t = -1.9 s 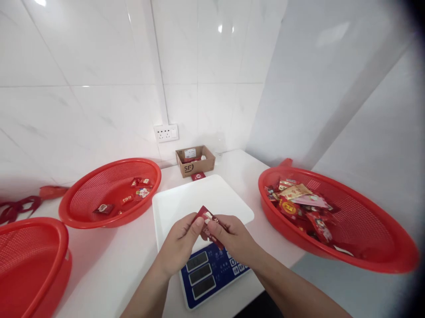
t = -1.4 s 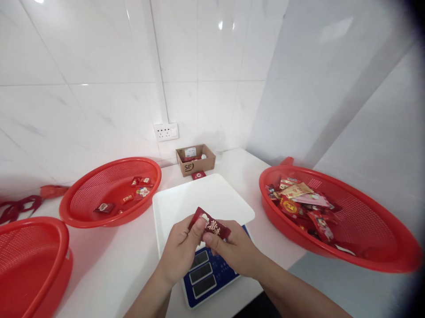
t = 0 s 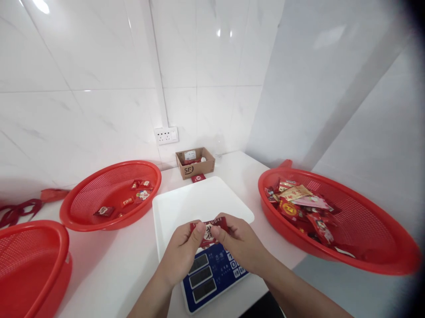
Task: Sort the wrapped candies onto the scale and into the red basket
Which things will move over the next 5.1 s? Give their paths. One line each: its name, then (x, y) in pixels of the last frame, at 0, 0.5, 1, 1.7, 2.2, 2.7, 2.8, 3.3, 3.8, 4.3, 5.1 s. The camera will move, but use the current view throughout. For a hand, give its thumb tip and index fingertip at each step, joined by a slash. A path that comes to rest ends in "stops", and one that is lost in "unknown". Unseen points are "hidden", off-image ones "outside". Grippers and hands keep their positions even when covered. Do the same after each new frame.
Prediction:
dark red candy packet with white label: (209, 231) (206, 225) (201, 226) (200, 225) (201, 225) (201, 226) (200, 226) (202, 225) (198, 225) (192, 225) (192, 225)
dark red candy packet with white label: hidden hidden hidden hidden hidden hidden hidden (264, 190) (209, 232) (213, 232) (209, 234)
left hand: (205, 219)/(209, 241) (204, 217)/(204, 229) (193, 217)/(194, 221) (195, 220)/(194, 213) (196, 221)/(195, 215) (196, 221)/(195, 215) (195, 221)/(194, 215) (205, 222)/(207, 221) (207, 222)/(207, 236) (212, 227)/(213, 243) (200, 216)/(193, 239)
right hand: (209, 224)/(212, 237) (203, 220)/(204, 228) (275, 193)/(268, 189) unknown

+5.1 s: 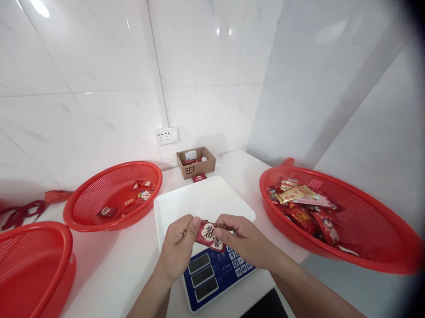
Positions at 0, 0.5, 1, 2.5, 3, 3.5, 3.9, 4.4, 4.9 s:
dark red candy packet with white label: (192, 225) (192, 225) (196, 227) (197, 214) stops
dark red candy packet with white label: (210, 234) (214, 207) (204, 204) stops
left hand: (200, 216)/(194, 239) (183, 207)/(185, 209) (187, 210)/(189, 209) (191, 213)/(189, 211) (191, 214)/(190, 211) (194, 216)/(193, 212) (196, 216)/(195, 213) (197, 218)/(197, 213) (199, 218)/(198, 215)
right hand: (211, 228)/(219, 242) (216, 204)/(218, 211) (200, 240)/(190, 225) unknown

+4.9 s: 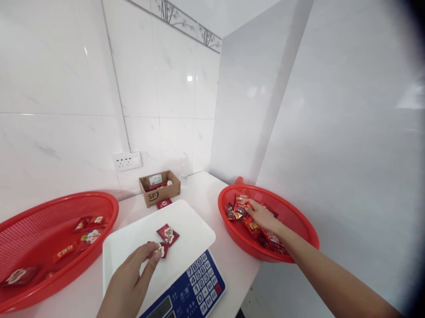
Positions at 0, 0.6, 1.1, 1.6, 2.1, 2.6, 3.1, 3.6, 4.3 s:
small red and black candy: hidden (157, 262) (150, 258) (152, 261) (152, 259) (156, 266) hidden hidden (143, 266)
small orange-red candy: hidden (167, 276) (166, 279) (167, 281) (172, 273) (183, 256) (173, 259) (145, 258) (118, 253)
small orange-red candy: hidden (174, 246) (173, 250) (174, 251) (178, 250) (186, 243) (184, 241) (182, 240) hidden
left hand: (157, 253)/(158, 250) (157, 253)/(160, 266) (150, 249)/(154, 264) (145, 247)/(153, 270) (146, 245)/(145, 263) (152, 260)/(157, 260) (165, 254)/(169, 243) (155, 251)/(152, 232) (128, 245)/(124, 231)
right hand: (244, 208)/(238, 204) (163, 250)/(161, 250) (154, 254)/(161, 261) (155, 256)/(161, 262) (161, 252)/(170, 261) (173, 242)/(175, 250) (172, 239)/(169, 241) (172, 239)/(166, 234) (170, 249)/(163, 249)

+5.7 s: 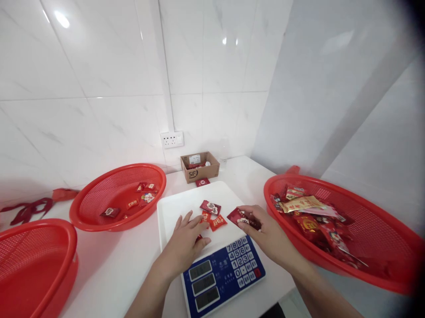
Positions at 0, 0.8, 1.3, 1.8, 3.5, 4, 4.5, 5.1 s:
dark red candy packet with white label: (240, 218) (218, 248) (167, 216) (174, 218) (217, 234) stops
left hand: (207, 237)/(212, 224) (227, 249)/(221, 257) (163, 209)/(171, 209) (175, 210)/(180, 217) (192, 221)/(191, 211) (196, 225)/(196, 215) (199, 227)/(199, 218) (199, 262)/(199, 254)
right hand: (239, 220)/(235, 211) (226, 251)/(230, 262) (200, 263)/(190, 242) (209, 244)/(203, 229) (327, 242)/(316, 231) (316, 238)/(318, 237) unknown

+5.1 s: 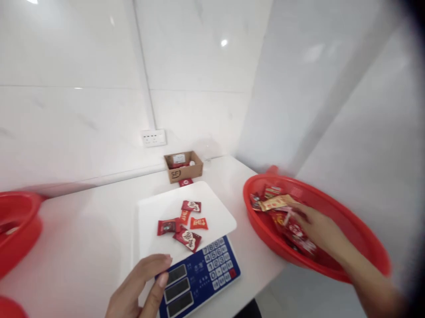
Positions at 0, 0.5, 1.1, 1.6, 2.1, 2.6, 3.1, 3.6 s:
small orange-red candy: (199, 223) (199, 223) (199, 223) (199, 223) (199, 223) (198, 219) (196, 213) hidden
right hand: (291, 210)/(285, 204) (206, 239)/(198, 223) (194, 231)/(181, 224) (216, 228)/(209, 221) (228, 227)/(220, 223) (225, 233)/(217, 229) (225, 239)/(217, 235) (229, 240)/(222, 236)

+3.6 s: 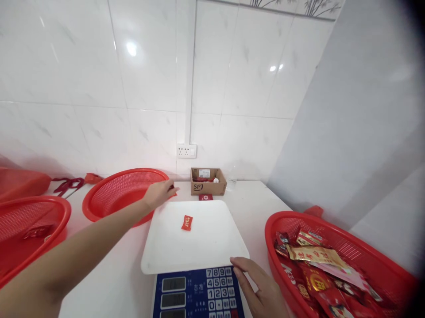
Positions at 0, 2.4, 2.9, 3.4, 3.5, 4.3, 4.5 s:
red candy packet with white ends: hidden hidden hidden (306, 281) (307, 282) (204, 245) (184, 240)
left hand: (178, 188)/(173, 189) (173, 218)/(174, 198) (175, 218)/(175, 202) (175, 220)/(176, 204) (175, 220)/(177, 205) (189, 241)/(191, 241) (177, 225)/(171, 237)
right hand: (236, 269)/(229, 262) (284, 270)/(277, 256) unknown

